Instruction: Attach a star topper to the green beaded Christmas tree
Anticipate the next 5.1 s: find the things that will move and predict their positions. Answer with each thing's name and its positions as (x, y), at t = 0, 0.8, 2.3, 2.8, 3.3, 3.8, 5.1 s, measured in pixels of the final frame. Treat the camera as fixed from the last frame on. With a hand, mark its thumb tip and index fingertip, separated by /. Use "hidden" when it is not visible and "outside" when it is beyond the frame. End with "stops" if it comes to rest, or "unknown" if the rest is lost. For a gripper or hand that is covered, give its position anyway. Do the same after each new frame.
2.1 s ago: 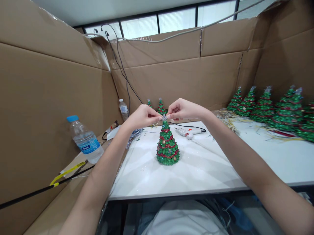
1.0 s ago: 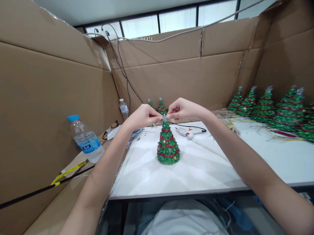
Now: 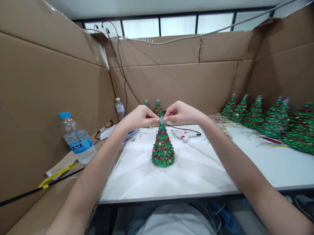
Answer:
wooden-handled awl: hidden (216, 142) (193, 129) (184, 137) (183, 137) (177, 128) (149, 107)
left hand: (160, 121)/(159, 124) (160, 120)/(157, 124) (166, 121)/(163, 128) (166, 118)/(161, 126) stops
right hand: (165, 121)/(167, 123) (231, 132)/(229, 133) (206, 136)/(197, 132) (196, 142)/(185, 144) (193, 142)/(183, 144) (170, 129)/(175, 134) (141, 107)/(152, 106)

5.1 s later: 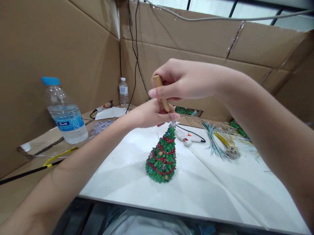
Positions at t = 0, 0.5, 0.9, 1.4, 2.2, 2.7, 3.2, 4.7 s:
wooden-handled awl: (163, 98) (166, 100) (198, 103) (198, 102) (171, 99) (160, 101) (165, 97) (188, 104)
right hand: (152, 95)/(170, 98) (150, 93)/(169, 96) (181, 93)/(210, 105) (177, 99)/(200, 110) (162, 99)/(182, 101) (157, 100)/(170, 101) (155, 92)/(169, 92) (178, 99)/(195, 111)

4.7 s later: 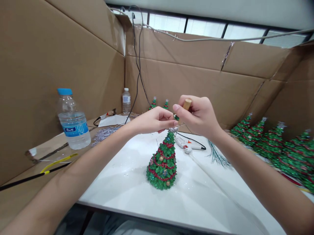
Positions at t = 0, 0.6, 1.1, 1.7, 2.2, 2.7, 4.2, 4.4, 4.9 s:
wooden-handled awl: (184, 111) (190, 112) (185, 110) (186, 108) (188, 108) (196, 109) (198, 122) (198, 126) (197, 136)
right hand: (175, 107)/(190, 117) (183, 99)/(195, 114) (179, 97)/(190, 110) (177, 95)/(191, 108) (181, 92)/(190, 104) (195, 90)/(200, 107) (200, 110)/(203, 119) (199, 119)/(200, 126) (188, 141)/(189, 146)

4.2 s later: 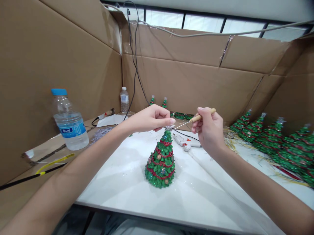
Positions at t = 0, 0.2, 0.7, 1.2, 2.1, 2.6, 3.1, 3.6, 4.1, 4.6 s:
wooden-handled awl: (196, 119) (196, 124) (195, 134) (196, 128) (187, 132) (188, 132) (190, 128) stops
left hand: (177, 123)/(164, 129) (176, 123)/(164, 129) (177, 122)/(163, 128) (177, 123)/(164, 129) (178, 123)/(163, 128) (173, 132)/(162, 129) (172, 130)/(173, 123) (171, 131)/(175, 127) stops
right hand: (197, 107)/(200, 117) (196, 116)/(198, 123) (185, 139)/(187, 144) (191, 132)/(197, 136) (180, 136)/(189, 139) (180, 134)/(193, 140) (184, 130)/(199, 133) (181, 132)/(193, 133) (179, 132)/(190, 135) (180, 133)/(191, 135)

